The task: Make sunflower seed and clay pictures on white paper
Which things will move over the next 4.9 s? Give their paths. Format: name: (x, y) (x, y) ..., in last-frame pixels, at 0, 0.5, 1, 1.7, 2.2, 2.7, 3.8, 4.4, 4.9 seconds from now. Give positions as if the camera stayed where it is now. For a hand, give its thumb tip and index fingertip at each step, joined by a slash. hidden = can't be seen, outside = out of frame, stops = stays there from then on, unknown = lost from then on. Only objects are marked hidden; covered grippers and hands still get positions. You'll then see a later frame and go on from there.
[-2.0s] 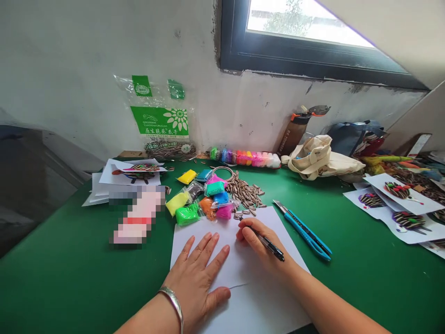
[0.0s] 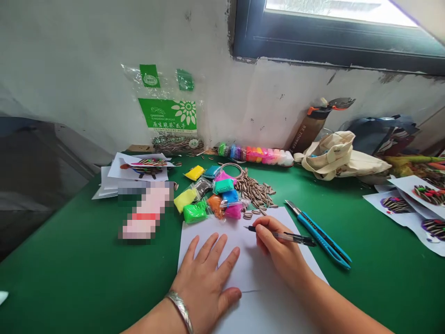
black pen: (281, 236) (277, 223) (282, 224) (284, 242) (276, 246) (272, 251) (267, 253) (269, 251) (273, 244)
left hand: (233, 288)/(240, 252) (235, 284)/(240, 246) (232, 274)/(239, 245) (235, 271)/(240, 258) (234, 272)/(239, 258) (228, 265)/(233, 256) stops
right hand: (258, 223)/(255, 228) (256, 217)/(253, 223) (261, 218)/(257, 222) (260, 241)/(261, 247) (254, 240)/(252, 246) (251, 248)/(246, 248) (249, 253)/(243, 253) (250, 249)/(247, 252) (253, 240)/(250, 244)

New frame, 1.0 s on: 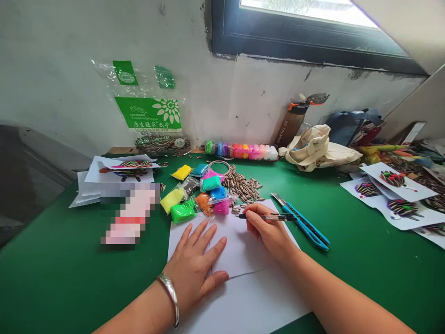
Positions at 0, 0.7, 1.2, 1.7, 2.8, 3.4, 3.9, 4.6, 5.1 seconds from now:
black pen: (266, 216) (268, 233) (261, 237) (258, 242) (254, 245) (255, 242) (258, 236) stops
left hand: (222, 268)/(227, 241) (224, 266)/(229, 252) (223, 267)/(228, 253) (216, 260)/(222, 252) stops
right hand: (247, 212)/(243, 217) (246, 234)/(247, 240) (240, 234)/(239, 240) (239, 242)/(234, 242) (236, 246)/(231, 247) (237, 243)/(235, 246) (240, 234)/(238, 238) stops

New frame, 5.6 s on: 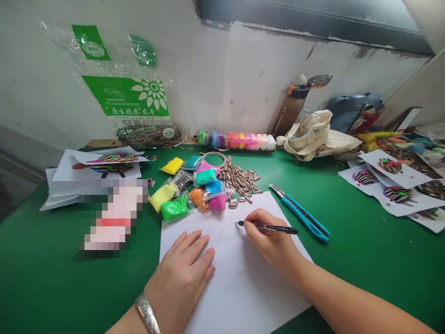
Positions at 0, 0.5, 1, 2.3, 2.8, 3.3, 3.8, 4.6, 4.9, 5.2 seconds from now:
black pen: (268, 227) (272, 226) (283, 225) (264, 253) (279, 235) (285, 221) (285, 215) stops
right hand: (249, 224)/(248, 229) (254, 222)/(253, 228) (264, 221)/(263, 226) (243, 252)/(241, 255) (264, 239)/(265, 246) (271, 227)/(273, 233) (271, 220)/(272, 225) stops

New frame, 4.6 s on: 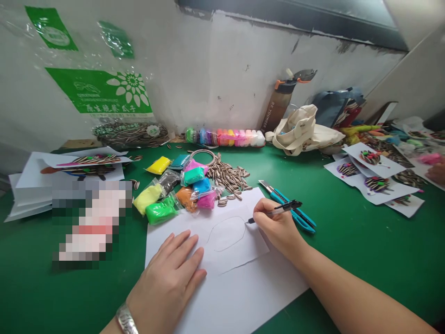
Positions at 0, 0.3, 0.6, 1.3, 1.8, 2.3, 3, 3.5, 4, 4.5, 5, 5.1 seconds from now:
black pen: (274, 212) (274, 212) (275, 212) (275, 212) (249, 260) (244, 257) (240, 268) (246, 261) (242, 268) (248, 262) (256, 258) (255, 257)
right hand: (259, 215)/(260, 221) (260, 215)/(260, 220) (260, 215)/(260, 221) (259, 215)/(260, 221) (228, 254)/(222, 253) (222, 255)/(216, 254) (218, 268)/(211, 268) (223, 258)/(218, 258) (220, 267)/(214, 267) (226, 258)/(222, 263) (235, 252)/(232, 259) (234, 253)/(229, 260)

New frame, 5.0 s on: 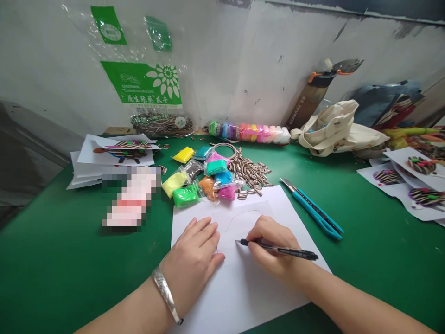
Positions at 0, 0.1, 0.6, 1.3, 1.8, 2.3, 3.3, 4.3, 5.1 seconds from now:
black pen: (277, 250) (276, 249) (298, 213) (284, 208) (272, 195) stops
bag of magenta clay: (227, 191) (227, 191) (227, 191) (227, 191) (227, 191) (230, 188) (217, 202) (221, 222) (228, 226)
left hand: (219, 250)/(223, 236) (219, 250)/(223, 236) (219, 249)/(223, 236) (216, 243)/(219, 230) (218, 237)/(221, 227) (231, 200)/(235, 187) (219, 198)/(218, 191) (235, 216)/(232, 213) (240, 223)/(234, 217)
right hand: (255, 241)/(251, 247) (253, 242)/(249, 248) (275, 206)/(268, 195) (284, 208)/(265, 192) (285, 210)/(263, 192) (284, 210)/(261, 192) (279, 204)/(268, 188) (241, 192)/(240, 207) (244, 217)/(252, 221)

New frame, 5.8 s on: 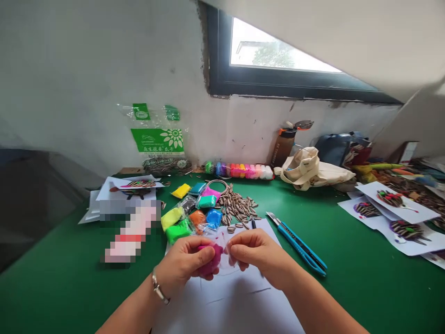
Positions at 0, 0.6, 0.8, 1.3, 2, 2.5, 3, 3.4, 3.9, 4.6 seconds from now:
bag of magenta clay: (210, 259) (211, 262) (209, 254) (213, 267) (214, 273) (221, 248) (226, 247) (221, 247) (222, 247) (218, 253)
left hand: (216, 250)/(217, 252) (216, 253)/(220, 255) (220, 260)/(219, 237) (222, 260)/(228, 258) (223, 263)/(227, 271) (222, 262)/(224, 245) (218, 255)/(226, 249) (214, 259)/(217, 272) (224, 272)/(222, 234) (220, 265)/(222, 243)
right hand: (228, 250)/(227, 259) (224, 260)/(235, 264) (219, 267)/(232, 270) (218, 262)/(230, 277) (222, 269)/(224, 280) (219, 255)/(213, 260) (220, 262)/(216, 277) (230, 252)/(233, 264) (232, 244)/(227, 256) (234, 247)/(231, 257)

